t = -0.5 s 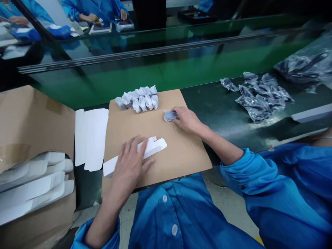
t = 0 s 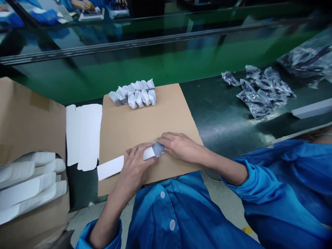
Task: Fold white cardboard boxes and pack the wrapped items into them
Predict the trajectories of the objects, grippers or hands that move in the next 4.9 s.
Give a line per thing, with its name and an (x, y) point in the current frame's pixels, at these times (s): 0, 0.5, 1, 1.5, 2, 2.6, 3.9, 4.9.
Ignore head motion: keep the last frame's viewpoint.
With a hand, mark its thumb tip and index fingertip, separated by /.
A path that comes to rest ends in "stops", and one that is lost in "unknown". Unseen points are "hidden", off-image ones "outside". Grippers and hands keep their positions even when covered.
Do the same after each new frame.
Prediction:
white cardboard box: (126, 163) (123, 167) (126, 172) (134, 182) (134, 185) (127, 173) (214, 117) (223, 119)
small wrapped item: (158, 149) (154, 148) (158, 158) (166, 170) (169, 178) hidden hidden hidden
left hand: (144, 160)/(158, 161) (143, 160)/(151, 156) (145, 168)/(151, 167) (154, 181)/(153, 180) (154, 188)/(158, 187) (152, 175)/(160, 159) (104, 133)/(85, 120) (88, 131)/(75, 127)
right hand: (164, 149)/(157, 145) (160, 152)/(152, 135) (161, 163)/(155, 149) (171, 175)/(167, 172) (170, 175)/(170, 180) (161, 165)/(158, 158) (218, 88)/(219, 79) unknown

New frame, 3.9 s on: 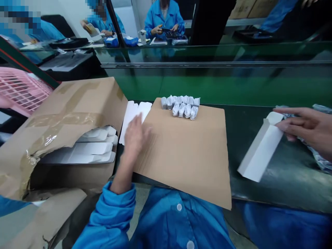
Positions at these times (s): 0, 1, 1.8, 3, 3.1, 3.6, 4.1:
white cardboard box: (261, 149) (271, 156) stops
white cardboard box: hidden (131, 112) (133, 121) (197, 163) (196, 163) (178, 155) (180, 172)
brown cardboard sheet: (184, 147) hidden (207, 152) (209, 148) stops
left hand: (151, 128)/(143, 114) (139, 122)/(131, 117) (143, 127)/(138, 127) (172, 158)/(171, 157) (171, 156)/(170, 156) (190, 161)/(164, 137) (188, 168)/(182, 153)

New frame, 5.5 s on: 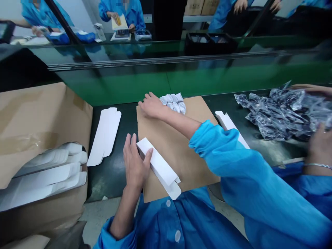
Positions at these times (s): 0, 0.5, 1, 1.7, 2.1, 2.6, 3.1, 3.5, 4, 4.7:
white cardboard box: (159, 167) (162, 164) (163, 160) (156, 160) (153, 161) (158, 163) (239, 127) (247, 134) stops
small wrapped item: (146, 112) (140, 132) (167, 135) (197, 163) (184, 160) (188, 153) hidden hidden hidden hidden
small wrapped item: hidden hidden hidden hidden hidden hidden hidden (162, 114) (162, 114) (158, 138)
small wrapped item: hidden hidden hidden hidden hidden hidden hidden (168, 113) (168, 113) (166, 136)
bunch of wrapped items: (173, 103) (173, 103) (173, 103) (173, 103) (173, 103) (173, 103) (173, 103) (173, 103) (173, 103) (166, 123)
left hand: (149, 148)/(137, 134) (161, 169)/(171, 160) (166, 167)/(172, 156) (166, 167)/(186, 168) (163, 168)/(185, 169) (175, 165)/(186, 163) (177, 169)/(182, 155) (159, 169)/(158, 150) (154, 101)/(147, 94) (166, 117)/(167, 114)
right hand: (145, 109)/(142, 107) (172, 127)/(166, 127) (169, 136)/(156, 130) (202, 164)/(197, 153) (187, 165)/(180, 151) (190, 155)/(187, 141) (249, 108)/(244, 98) (231, 112)/(229, 116) (186, 88)/(182, 90) (169, 114)/(166, 114)

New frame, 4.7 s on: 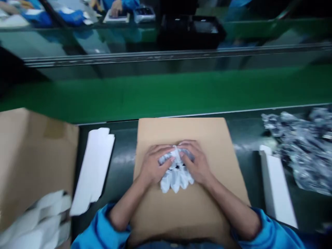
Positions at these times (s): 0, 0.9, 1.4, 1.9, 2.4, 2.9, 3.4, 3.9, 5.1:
white cardboard box: hidden (91, 200) outside outside outside outside outside outside (165, 242)
small wrapped item: (165, 183) (172, 184) (172, 184) (172, 184) (172, 184) (172, 184) (172, 184) (172, 184) (173, 180)
small wrapped item: (175, 181) (183, 186) stops
left hand: (177, 154)/(179, 146) (105, 185)/(107, 176) outside (150, 235)/(152, 232) outside/(156, 215) outside/(164, 220) outside/(178, 239) outside/(170, 231) (144, 201)/(135, 184)
right hand: (182, 150)/(177, 147) outside/(149, 229) outside outside/(181, 242) outside/(181, 245) outside/(181, 241) (211, 245)/(200, 241) outside (170, 197)/(166, 189)

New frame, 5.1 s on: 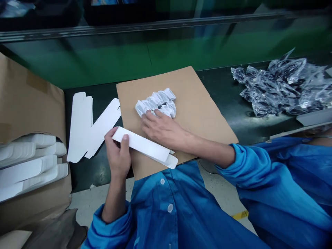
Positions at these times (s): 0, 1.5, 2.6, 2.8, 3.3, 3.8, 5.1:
white cardboard box: (144, 147) (135, 151) (219, 115) (218, 113) (218, 113) (218, 113) hidden
white cardboard box: (103, 128) (103, 128) (103, 122) (65, 129) (152, 151) (166, 147) (130, 138)
small wrapped item: (150, 116) (165, 147) hidden hidden hidden hidden hidden
left hand: (126, 135)/(117, 126) (157, 156)/(163, 155) (98, 135)/(83, 121) (78, 142)/(67, 139) (134, 156)/(136, 150) (143, 151)/(145, 146) (151, 136)/(105, 118)
right hand: (148, 125)/(146, 127) (169, 152)/(162, 139) (228, 93)/(232, 86) (179, 132)/(175, 114) (163, 162)/(152, 139) (167, 155)/(159, 138) (150, 165)/(151, 126)

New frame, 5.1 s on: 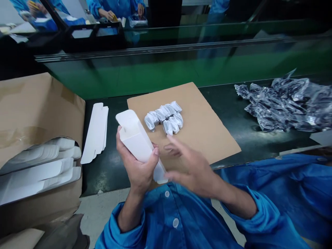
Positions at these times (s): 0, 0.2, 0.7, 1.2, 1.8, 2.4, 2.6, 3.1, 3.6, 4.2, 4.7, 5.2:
white cardboard box: (140, 145) (145, 153) (150, 161) (146, 165) (143, 163) (143, 163) (143, 165) (142, 175) (153, 154) (148, 158) (145, 157) (141, 159)
small wrapped item: (168, 128) (168, 128) (168, 128) (168, 128) (168, 128) (168, 128) (168, 128) (168, 128) (168, 126) (158, 135) (186, 146) (172, 158)
left hand: (160, 145)/(122, 127) (162, 153)/(136, 132) (161, 158)/(150, 144) (160, 157)/(146, 141) (157, 156)/(139, 146) (159, 158)/(126, 133) (155, 158)/(133, 136) (155, 168)/(133, 144) (136, 140)/(129, 131) (161, 167)/(162, 153) (160, 169)/(176, 165) (164, 168)/(171, 169)
right hand: (159, 172)/(161, 135) (157, 151)/(147, 132) (153, 119)/(156, 131) (141, 145)/(141, 140) (137, 140)/(141, 139) (144, 149)/(138, 151) (143, 157)/(133, 155) (142, 167)/(133, 166) (172, 130)/(163, 127) (180, 144)/(173, 138) (189, 151)/(185, 140) (177, 162)/(168, 154)

